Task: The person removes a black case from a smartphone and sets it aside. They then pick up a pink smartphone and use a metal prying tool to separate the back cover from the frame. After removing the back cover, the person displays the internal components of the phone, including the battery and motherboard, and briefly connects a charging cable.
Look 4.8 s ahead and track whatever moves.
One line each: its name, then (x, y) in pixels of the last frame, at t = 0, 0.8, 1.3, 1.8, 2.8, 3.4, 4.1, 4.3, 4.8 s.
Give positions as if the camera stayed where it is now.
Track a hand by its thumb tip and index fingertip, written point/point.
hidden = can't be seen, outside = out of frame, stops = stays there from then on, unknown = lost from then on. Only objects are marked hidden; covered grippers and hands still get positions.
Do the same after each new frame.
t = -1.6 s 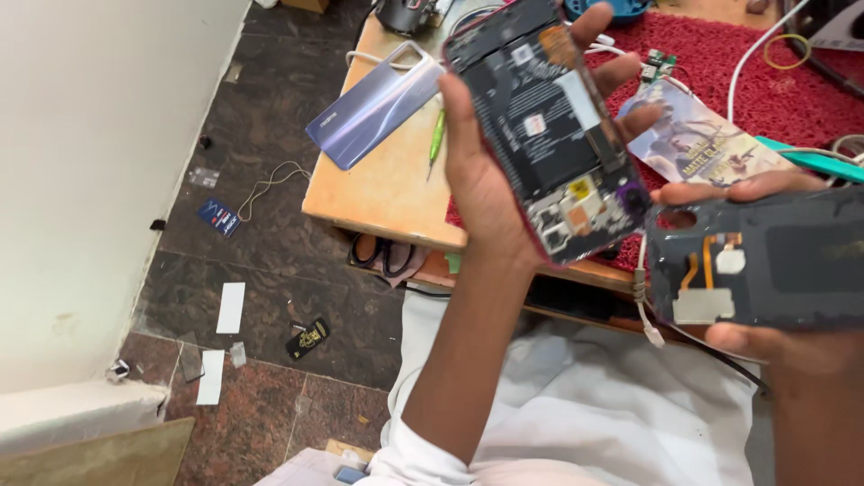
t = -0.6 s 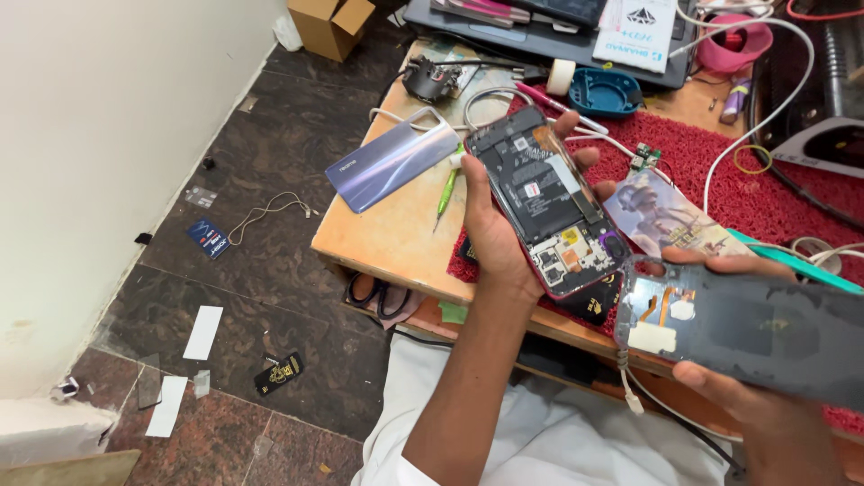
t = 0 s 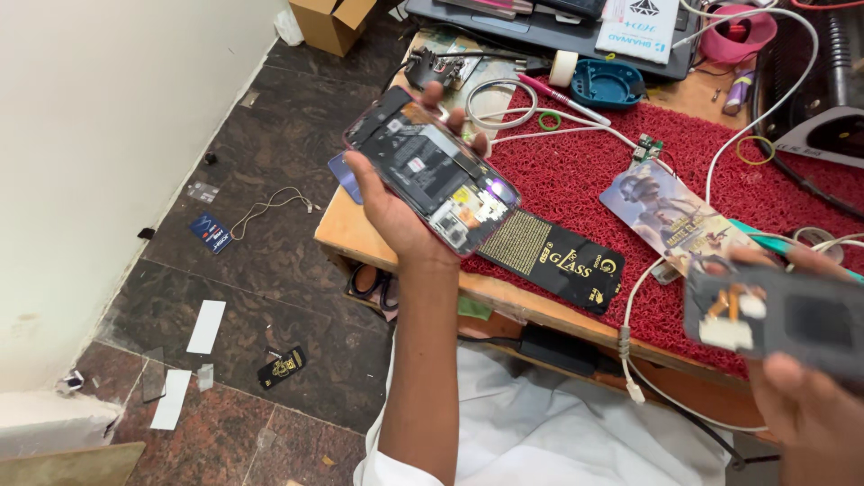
pink smartphone with exposed internals: (432, 171) (597, 232) (626, 244) (651, 322) (699, 357) (749, 354) (724, 313) (723, 310) (669, 308)
dark grey phone back cover: (790, 321) (771, 186) stops
left hand: (349, 150)/(414, 92) (518, 186)/(629, 157) (561, 207)/(662, 165) (585, 274)/(604, 231) (626, 354)/(614, 318) (679, 403)/(694, 383) (675, 473)/(680, 363) (677, 483)/(686, 362) (646, 324)/(648, 339)
right hand: (765, 346)/(780, 256) (672, 281)/(628, 271) (691, 286)/(634, 266) (715, 325)/(700, 320) (778, 362)/(792, 335) (805, 367)/(807, 238) (704, 360)/(802, 288) (694, 369)/(769, 326) (650, 363)/(735, 316)

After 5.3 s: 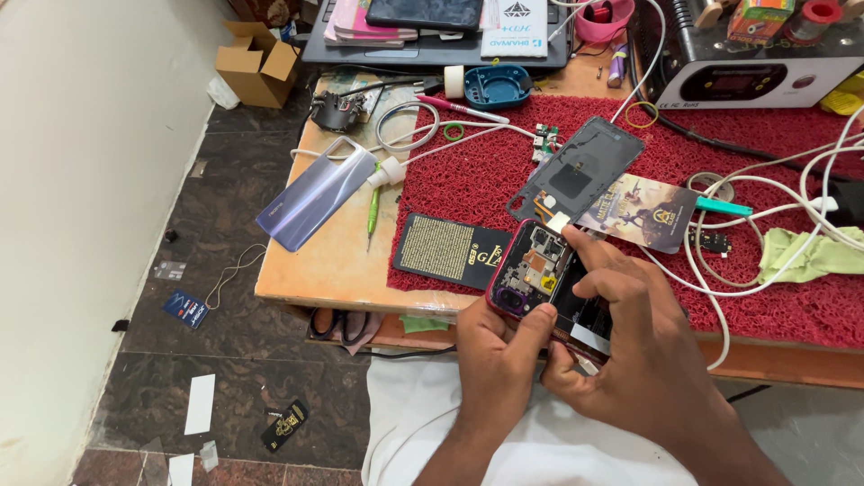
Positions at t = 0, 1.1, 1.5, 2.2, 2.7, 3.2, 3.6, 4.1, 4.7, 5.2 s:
pink smartphone with exposed internals: (556, 289) (545, 282) (609, 267) (578, 237) (557, 258) (509, 298) (524, 319) (565, 312) (565, 303) (562, 301)
left hand: (550, 306)/(555, 309) (536, 297)/(543, 296) (541, 277)/(562, 255) (589, 322)/(541, 250) (523, 285)/(529, 242) (498, 261)/(546, 268) (527, 291)/(573, 353) (497, 282)/(535, 287) (523, 261)/(530, 249) (513, 260)/(529, 244)
right hand: (552, 337)/(590, 284) (537, 328)/(577, 274) (635, 269)/(611, 212) (638, 217)/(548, 175) (613, 230)/(546, 211) (510, 312)/(523, 236) (563, 281)/(532, 244) (591, 272)/(565, 240) (596, 324)/(558, 256) (584, 360)/(565, 274)

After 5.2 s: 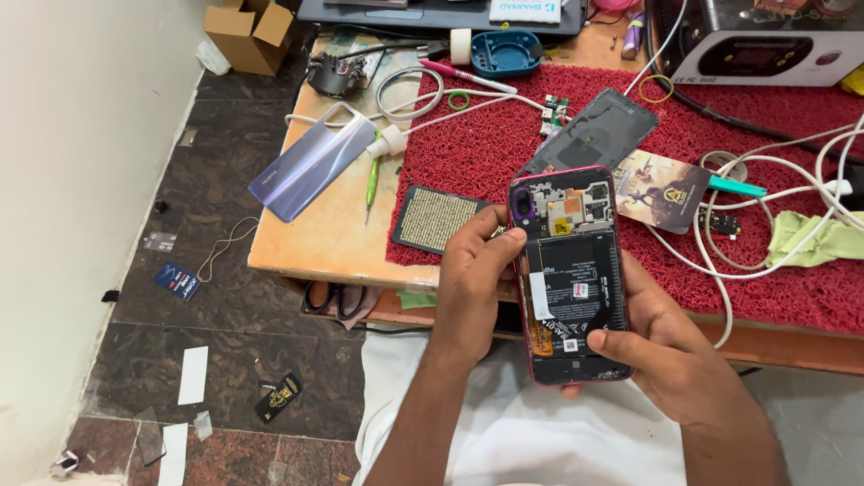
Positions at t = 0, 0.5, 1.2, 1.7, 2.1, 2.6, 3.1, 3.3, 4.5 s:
pink smartphone with exposed internals: (570, 275) (593, 279) (572, 271) (493, 219) (485, 215) (511, 225) (494, 223) (487, 211) (448, 156)
white charging cable: (726, 308) (726, 308) (726, 308) (566, 301) (548, 292) (560, 296) (560, 296) (547, 291) (565, 337)
left hand: (520, 232)/(537, 216) (565, 264)/(557, 218) (568, 266)/(488, 169) (475, 206)/(418, 157) (472, 202)/(407, 156) (438, 203)/(492, 179) (431, 204)/(437, 170) (467, 197)/(389, 161) (413, 150)/(369, 145)
right hand: (591, 335)/(573, 247) (581, 327)/(584, 237) (627, 345)/(619, 251) (597, 357)/(598, 328) (564, 356)/(551, 327) (587, 285)/(608, 254) (616, 350)/(588, 330) (589, 366)/(557, 344) (554, 230)/(552, 212)

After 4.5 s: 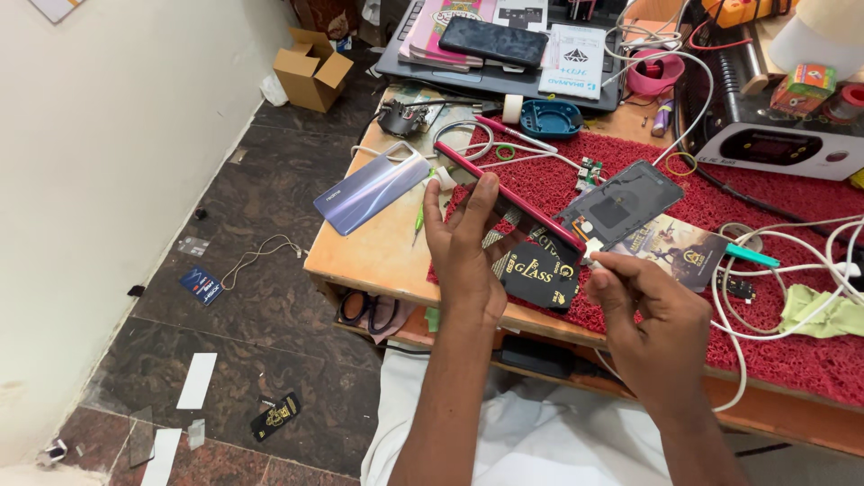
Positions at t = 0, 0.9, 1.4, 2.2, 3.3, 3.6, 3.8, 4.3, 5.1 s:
pink smartphone with exposed internals: (510, 197) (516, 207) (510, 214) (536, 258) (533, 269) (535, 272) (546, 266) (558, 258) (580, 252)
white charging cable: (603, 362) (736, 377) (740, 373) (628, 344) (619, 356) (618, 357) (615, 358) (596, 371) (585, 364)
left hand: (488, 186)/(438, 178) (499, 190)/(465, 174) (503, 199)/(489, 174) (518, 291)/(534, 182) (512, 306)/(532, 184) (514, 308)/(534, 190) (538, 296)/(550, 208) (571, 273)/(538, 185) (626, 254)/(577, 188)
right hand: (596, 273)/(595, 259) (586, 280)/(594, 268) (571, 292)/(580, 272) (538, 353)/(598, 250) (530, 365)/(589, 265) (531, 364)/(587, 266) (545, 355)/(587, 264) (579, 338)/(579, 261) (621, 325)/(595, 267)

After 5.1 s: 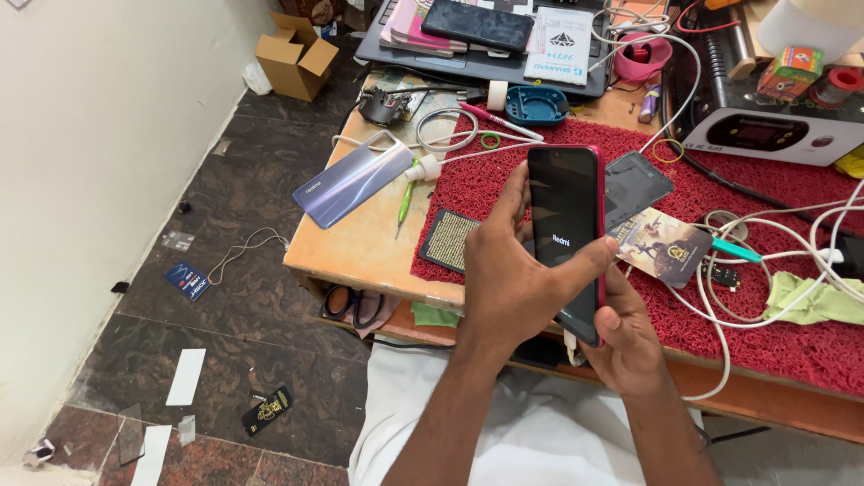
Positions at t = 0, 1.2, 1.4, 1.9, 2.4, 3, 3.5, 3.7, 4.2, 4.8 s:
pink smartphone with exposed internals: (567, 240) (526, 220) (533, 205) (530, 202) (539, 193) (522, 120) (561, 47) (542, 45) (559, 74) (589, 59)
white charging cable: (574, 354) (583, 357) (586, 356) (586, 352) (585, 344) (554, 272) (560, 212) (569, 215) (556, 219) (560, 198)
left hand: (612, 242)/(562, 174) (445, 179)/(531, 165) (456, 167)/(558, 154) (449, 163)/(542, 136) (452, 141)/(572, 134) (446, 72)/(544, 59) (516, 11)/(569, 26) (529, 28)/(577, 34) (528, 54)/(585, 62) (560, 71)/(583, 62)
right hand: (611, 313)/(585, 255) (586, 302)/(565, 317) (573, 303)/(561, 319) (578, 297)/(561, 315) (578, 302)/(557, 305) (601, 215)/(539, 210) (576, 96)/(553, 84) (543, 104)/(560, 38) (571, 111)/(597, 41) (592, 105)/(593, 61)

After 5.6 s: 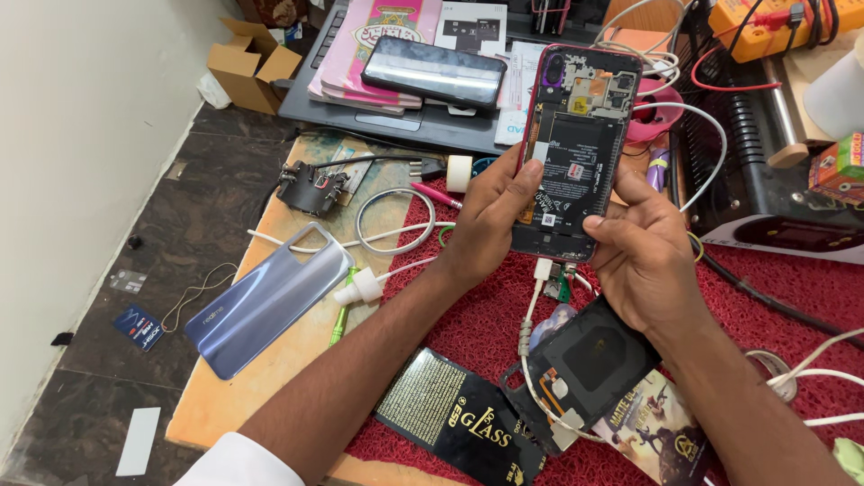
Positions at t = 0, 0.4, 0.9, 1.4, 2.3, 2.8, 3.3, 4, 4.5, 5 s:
pink smartphone with exposed internals: (574, 153) (570, 156) (568, 158) (524, 203) (505, 222) (504, 224) (499, 226) (499, 247) (504, 239) (508, 245)
dark grey phone back cover: (583, 370) (583, 370) (583, 370) (583, 370) (583, 370) (583, 370) (583, 370) (583, 370) (577, 386) (595, 378)
white charging cable: (524, 336) (522, 337) (521, 337) (533, 387) (529, 396) (530, 397) (528, 405) (492, 423) (493, 419) (499, 421)
left hand: (531, 165)/(565, 151) (531, 166)/(563, 155) (535, 170)/(563, 157) (485, 142)/(503, 116) (498, 151)/(500, 129) (493, 153)/(497, 129) (495, 155)/(496, 136) (513, 178)/(508, 182) (520, 171)/(524, 163) (475, 121)/(528, 151)
right hand: (590, 220)/(578, 151) (587, 222)/(573, 157) (584, 225)/(572, 157) (570, 255)/(536, 191) (550, 275)/(519, 208) (550, 276)/(519, 205) (544, 280)/(511, 212) (592, 430)/(591, 375) (571, 464)/(575, 413) (580, 453)/(588, 404)

